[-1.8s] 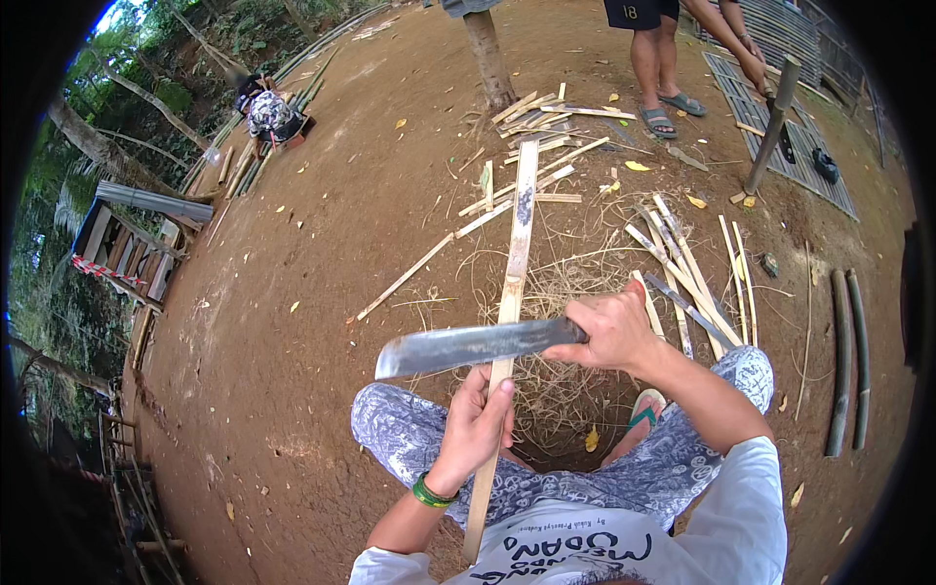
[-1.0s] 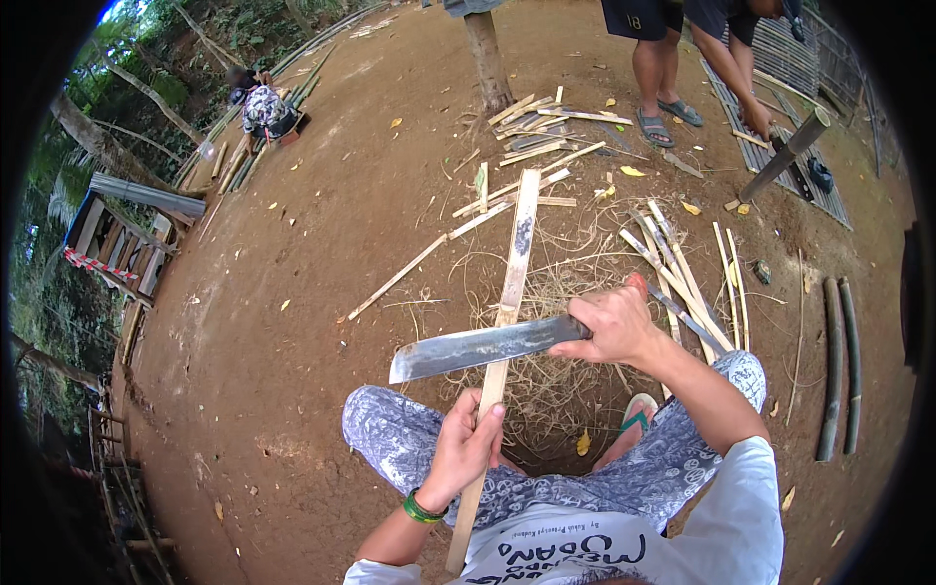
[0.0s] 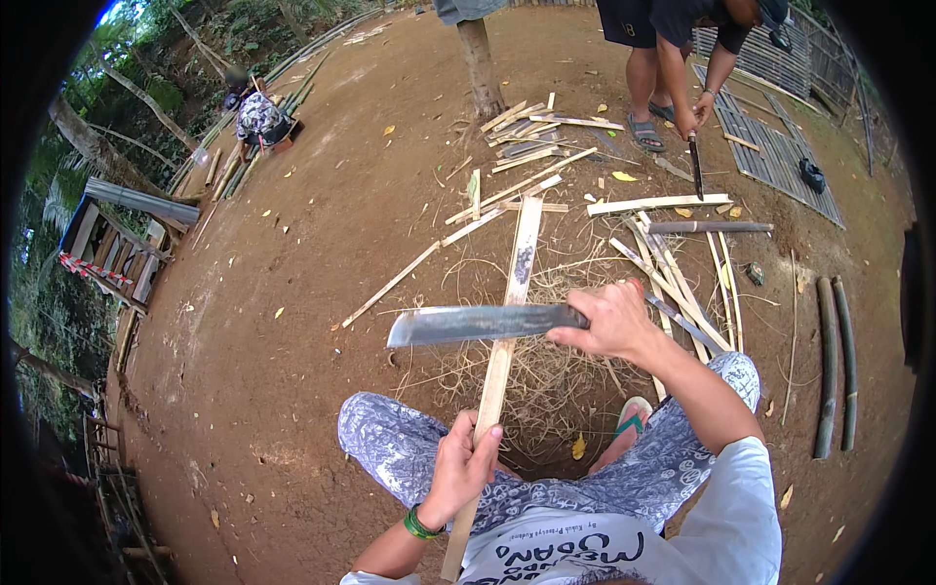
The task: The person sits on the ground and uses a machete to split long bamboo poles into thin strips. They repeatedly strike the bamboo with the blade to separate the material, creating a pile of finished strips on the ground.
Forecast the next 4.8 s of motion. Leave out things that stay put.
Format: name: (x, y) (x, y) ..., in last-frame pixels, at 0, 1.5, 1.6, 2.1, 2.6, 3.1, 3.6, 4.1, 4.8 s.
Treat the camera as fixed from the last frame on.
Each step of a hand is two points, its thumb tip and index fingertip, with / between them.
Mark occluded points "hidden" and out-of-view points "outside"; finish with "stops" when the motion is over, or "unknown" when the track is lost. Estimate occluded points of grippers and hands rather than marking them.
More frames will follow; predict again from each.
machete with reddish handle: (509, 320) (527, 280) (518, 292) (526, 301) (598, 180) (554, 225) (476, 372) (497, 347) (492, 355)
flat bamboo strip with dark patch: (496, 376) (499, 377) (499, 379) (495, 382) (488, 376) (455, 335) (502, 322) stops
left hand: (496, 427)/(493, 430) (495, 437)/(491, 441) (495, 439)/(491, 442) (491, 446)/(487, 446) (480, 448)/(478, 449) (452, 372)/(472, 350) (487, 343)/(490, 317) (491, 354)/(489, 324) (493, 366)/(499, 337)
right hand: (554, 328)/(585, 310) (574, 299)/(600, 295) (562, 311)/(595, 300) (568, 300)/(602, 288) (622, 220)/(633, 251) (588, 273)/(596, 301) (517, 387)/(555, 361) (538, 349)/(576, 323) (529, 371)/(569, 343)

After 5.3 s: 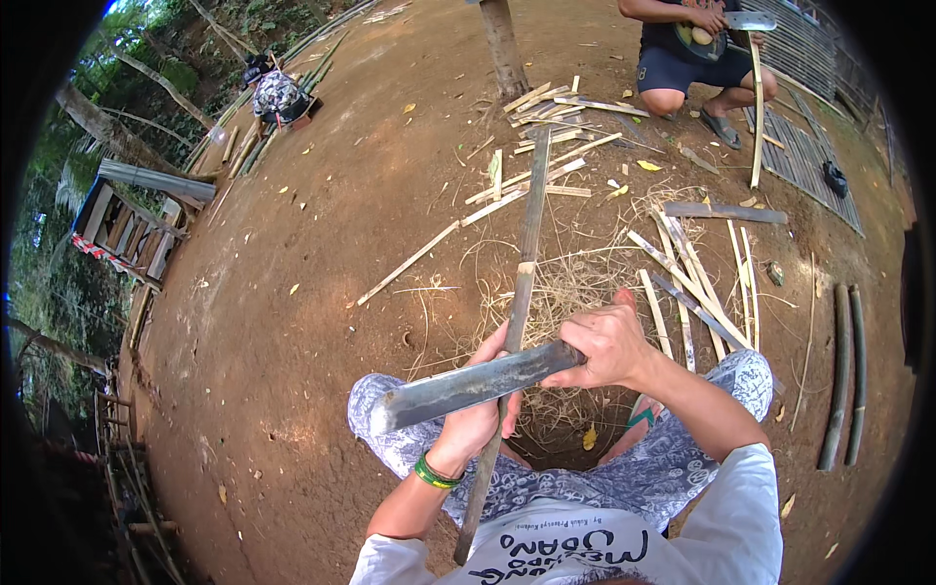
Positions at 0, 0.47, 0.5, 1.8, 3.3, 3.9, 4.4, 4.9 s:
machete with reddish handle: (505, 376) (533, 264) (521, 298) (523, 303) (596, 167) (503, 336) (498, 335) (556, 221)
flat bamboo strip with dark patch: (518, 319) (519, 345) (518, 342) (512, 342) (536, 334) (525, 314) (509, 328) (521, 353)
left hand: (503, 361)/(514, 335) (502, 380)/(512, 345) (502, 380)/(512, 345) (493, 371)/(515, 346) (506, 393)/(524, 354) (493, 358)/(529, 341) (488, 358)/(522, 346) (483, 382)/(522, 367)
right hand: (546, 366)/(592, 334) (574, 301)/(610, 292) (569, 318)/(606, 302) (565, 330)/(595, 322) (576, 264)/(574, 258) (547, 345)/(586, 323) (543, 335)/(581, 321) (576, 281)/(606, 286)

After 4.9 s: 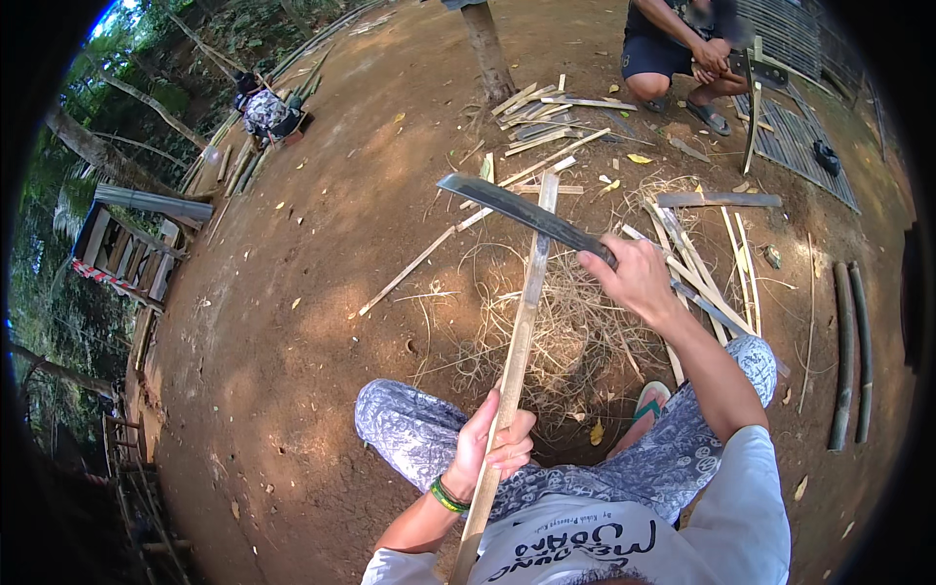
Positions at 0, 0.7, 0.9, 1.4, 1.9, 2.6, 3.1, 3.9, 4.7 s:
machete with reddish handle: (544, 222) (516, 302) (590, 163) (576, 183) (584, 232) (524, 263) (634, 209) (508, 338) (586, 189)
flat bamboo strip with dark patch: (518, 354) (509, 362) (515, 366) (406, 216) (424, 278) (395, 308) (543, 337) (536, 287) (545, 336)
left hand: (483, 385)/(520, 368) (480, 407)/(511, 382) (473, 414)/(509, 390) (445, 243)/(439, 244) (488, 274)/(480, 269) (444, 296)/(445, 285) (496, 370)/(521, 349) (531, 352)/(529, 319) (502, 475)/(500, 436)
right hand: (567, 279)/(598, 283) (568, 293)/(601, 284) (615, 206)/(631, 230) (581, 271)/(576, 276) (574, 264)/(561, 293) (538, 308)/(539, 328) (603, 237)/(611, 241) (543, 359)/(583, 333) (629, 203)/(653, 209)

